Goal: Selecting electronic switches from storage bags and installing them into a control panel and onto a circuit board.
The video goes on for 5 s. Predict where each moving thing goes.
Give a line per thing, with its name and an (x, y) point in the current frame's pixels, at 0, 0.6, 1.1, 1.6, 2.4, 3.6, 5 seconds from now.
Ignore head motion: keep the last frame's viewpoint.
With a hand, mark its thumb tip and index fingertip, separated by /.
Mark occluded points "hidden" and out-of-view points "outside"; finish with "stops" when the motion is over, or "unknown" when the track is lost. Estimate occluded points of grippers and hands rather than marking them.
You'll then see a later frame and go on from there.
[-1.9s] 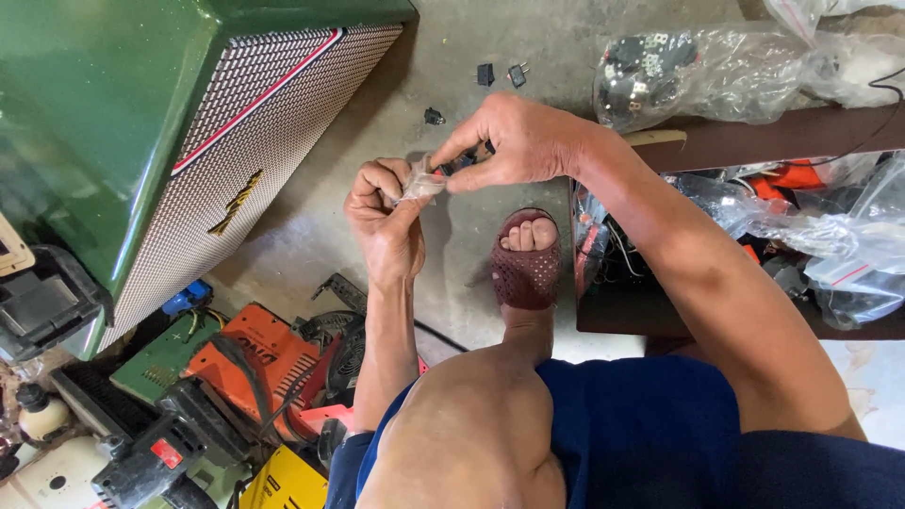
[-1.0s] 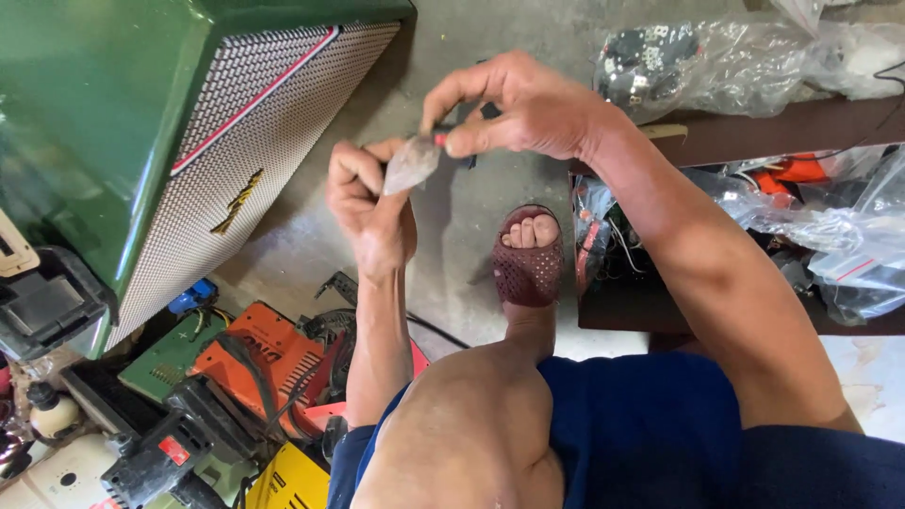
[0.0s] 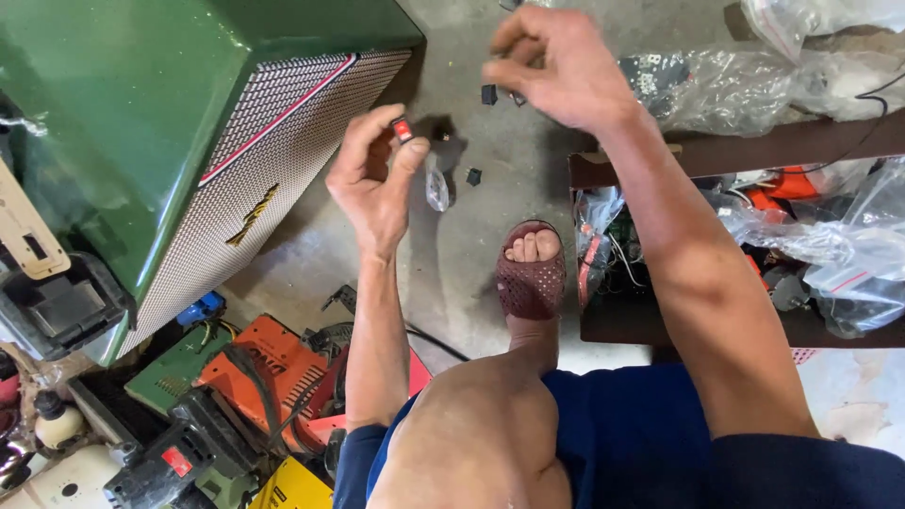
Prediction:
small red rocker switch: (403, 130) (436, 140) (423, 152) (423, 167) (417, 180) (412, 181) outside
red rocker switch with long black body: hidden (478, 97) (450, 141) (443, 156) (438, 171) (435, 173) hidden
left hand: (431, 149)/(402, 113) (453, 162)/(429, 123) (440, 169)/(414, 131) (435, 185)/(415, 148) (435, 194)/(413, 160) (431, 194)/(409, 162) outside
right hand: (501, 80)/(499, 59) (488, 121)/(470, 88) (450, 161)/(434, 122) (445, 179)/(434, 135) (441, 195)/(432, 148) (439, 199)/(429, 154) (230, 253)/(230, 227)

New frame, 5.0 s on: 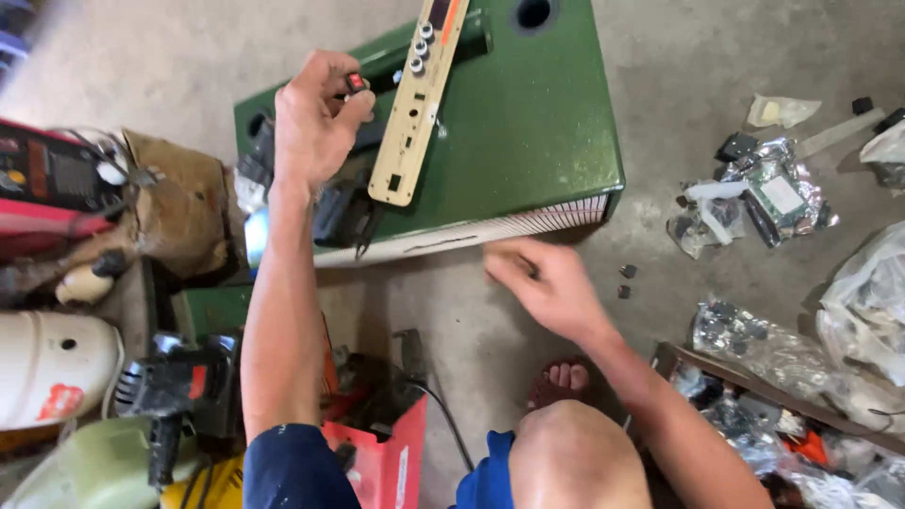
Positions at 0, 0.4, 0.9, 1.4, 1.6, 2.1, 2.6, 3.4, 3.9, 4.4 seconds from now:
small red rocker switch: (356, 83) (376, 96) (392, 91) (362, 99) (347, 103) (442, 131) (429, 133) (414, 135) (424, 132) (429, 131)
beige control panel with knobs: (428, 68) (428, 68) (428, 68) (415, 72) (430, 63) (476, 50) (425, 81) (398, 84) (404, 85) (411, 86)
left hand: (361, 97)/(355, 71) (382, 115)/(375, 92) (409, 109)/(399, 89) (398, 125)/(411, 101) (357, 117)/(362, 84) (441, 144)/(440, 119) (410, 130)/(421, 115) (391, 145)/(403, 146) (404, 143)/(413, 140) (412, 141)/(419, 140)
right hand: (498, 261)/(495, 245) (410, 175)/(415, 171) (428, 189)/(422, 172) (432, 205)/(424, 187) (446, 202)/(440, 178) (468, 192)/(453, 175) (447, 215)/(431, 191) (439, 221)/(436, 205) stops

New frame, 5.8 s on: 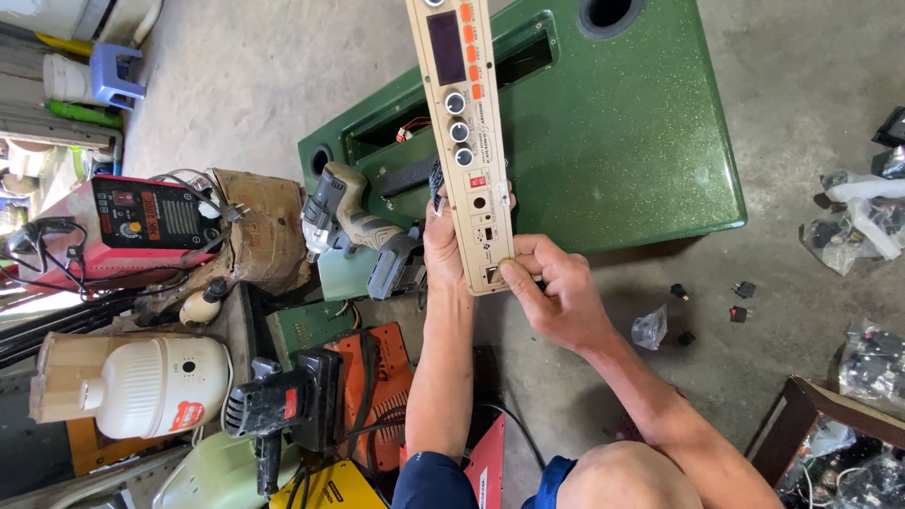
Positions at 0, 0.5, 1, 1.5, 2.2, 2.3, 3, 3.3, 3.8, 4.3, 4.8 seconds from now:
small red rocker switch: (478, 181) (483, 176) (473, 176) (472, 178) (472, 178) (471, 178) (475, 179) (476, 177) (475, 178) (474, 222) (473, 265)
beige control panel with knobs: (465, 124) (471, 117) (457, 118) (457, 121) (458, 122) (457, 122) (458, 123) (461, 120) (460, 120) (486, 116) (466, 109)
left hand: (458, 193)/(465, 181) (456, 194)/(459, 184) (455, 188)/(462, 174) (456, 189)/(457, 177) (455, 190)/(459, 178) (454, 190)/(458, 178) (454, 191)/(461, 180) (456, 190)/(461, 183) (459, 190)/(460, 187) (452, 176)/(460, 175) (451, 269)/(460, 231)
right hand: (507, 267)/(496, 255) (510, 267)/(497, 255) (503, 262)/(493, 249) (504, 261)/(493, 251) (506, 263)/(494, 253) (504, 263)/(493, 254) (506, 265)/(493, 255) (508, 264)/(496, 254) (509, 266)/(497, 254) (525, 255)/(509, 245) (538, 212)/(520, 199)

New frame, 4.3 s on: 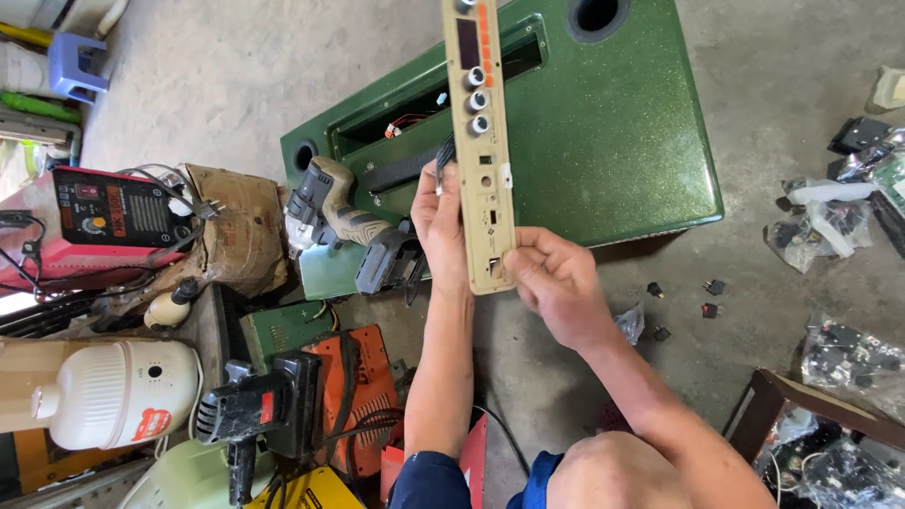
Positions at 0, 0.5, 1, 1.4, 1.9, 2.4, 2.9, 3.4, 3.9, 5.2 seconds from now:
small red rocker switch: (465, 220) (463, 263) (506, 309) (604, 323) (658, 337) (737, 355) (903, 450) outside hidden hidden
red rocker switch with long black body: hidden hidden (634, 289) (688, 361) (727, 357) (810, 381) outside outside hidden hidden
beige control panel with knobs: (479, 116) (461, 107) (501, 104) stops
left hand: (442, 175)/(450, 175) (442, 266)/(450, 229) (482, 306)/(492, 298) (578, 312)/(584, 308) (648, 327)/(652, 305) (732, 349)/(736, 327) outside outside unknown
right hand: (514, 253)/(499, 243) (527, 211)/(510, 198) (583, 264)/(585, 248) (621, 349)/(627, 325) (669, 339)/(669, 331) (753, 359)/(754, 345) (900, 442)/outside outside unknown

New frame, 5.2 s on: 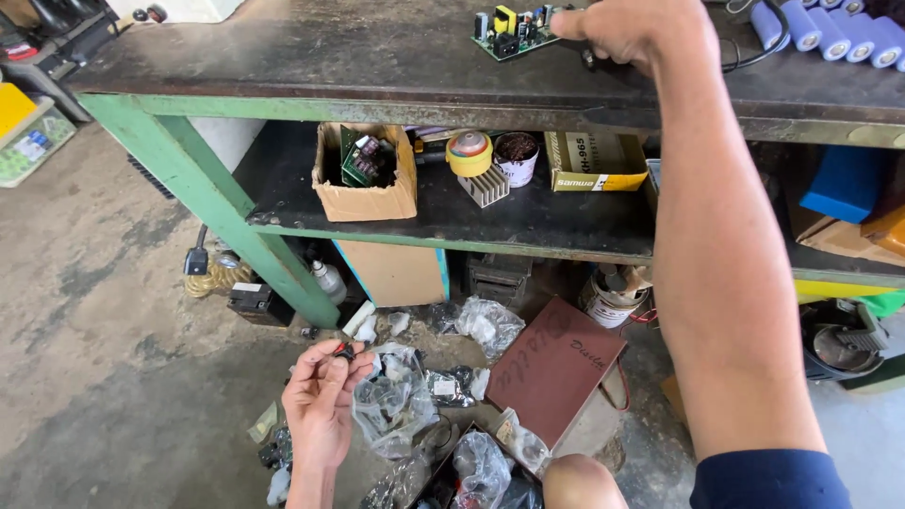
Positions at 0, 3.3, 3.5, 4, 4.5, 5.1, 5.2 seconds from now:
small red rocker switch: (344, 351) (182, 456) (169, 467) (173, 467) (164, 477) (176, 505) (176, 507)
red rocker switch with long black body: (588, 57) hidden (268, 402) (267, 415) (268, 429) (282, 443) (281, 441)
green circuit board: (520, 31) (289, 390) (235, 454) (237, 475) (233, 496) outside outside
left hand: (339, 366)/(336, 343) (207, 483)/(163, 449) (174, 485)/(153, 456) (176, 480)/(161, 453) (160, 494)/(153, 457) outside/(166, 467) outside/(168, 469)
right hand: (556, 21)/(595, 47) (318, 382)/(325, 378) (271, 421)/(248, 406) (280, 420)/(242, 421) (277, 456)/(249, 431) (289, 466)/(261, 443) (288, 465)/(261, 443)

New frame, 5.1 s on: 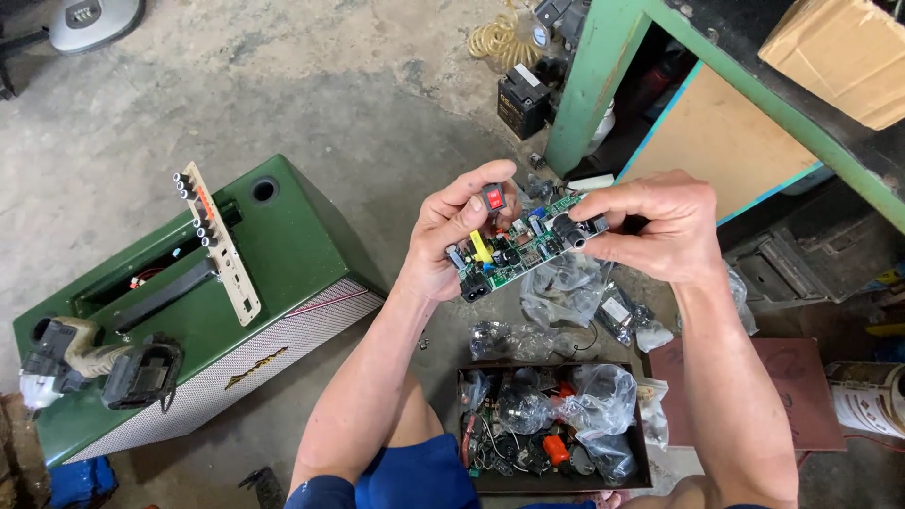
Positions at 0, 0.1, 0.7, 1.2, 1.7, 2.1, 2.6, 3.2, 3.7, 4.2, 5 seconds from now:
small red rocker switch: (493, 198) (495, 199) (497, 198) (500, 196) (451, 172) (510, 241) (522, 204) (517, 219) (516, 221) (515, 223) (505, 225)
red rocker switch with long black body: (598, 225) (598, 223) (596, 218) (595, 193) hidden hidden hidden hidden hidden hidden hidden
green circuit board: (519, 245) (519, 244) (519, 244) (520, 239) (507, 224) (529, 238) (534, 217) (550, 194) (545, 190) stops
left hand: (479, 202)/(505, 166) (481, 204)/(507, 168) (483, 204)/(505, 168) (489, 206)/(508, 172) (454, 189)/(457, 170) (507, 238)/(521, 228) (517, 223)/(532, 181) (512, 230)/(524, 201) (511, 231)/(523, 200) (517, 238)/(524, 204) (515, 234)/(516, 204)
right hand: (579, 248)/(588, 210) (579, 247)/(588, 209) (574, 240)/(583, 205) (573, 227)/(580, 190) (550, 219)/(557, 196) (541, 229)/(527, 203) (540, 226)/(536, 199) (570, 213)/(556, 196) (564, 218)/(552, 204) (563, 216)/(551, 201) (561, 212)/(546, 198)

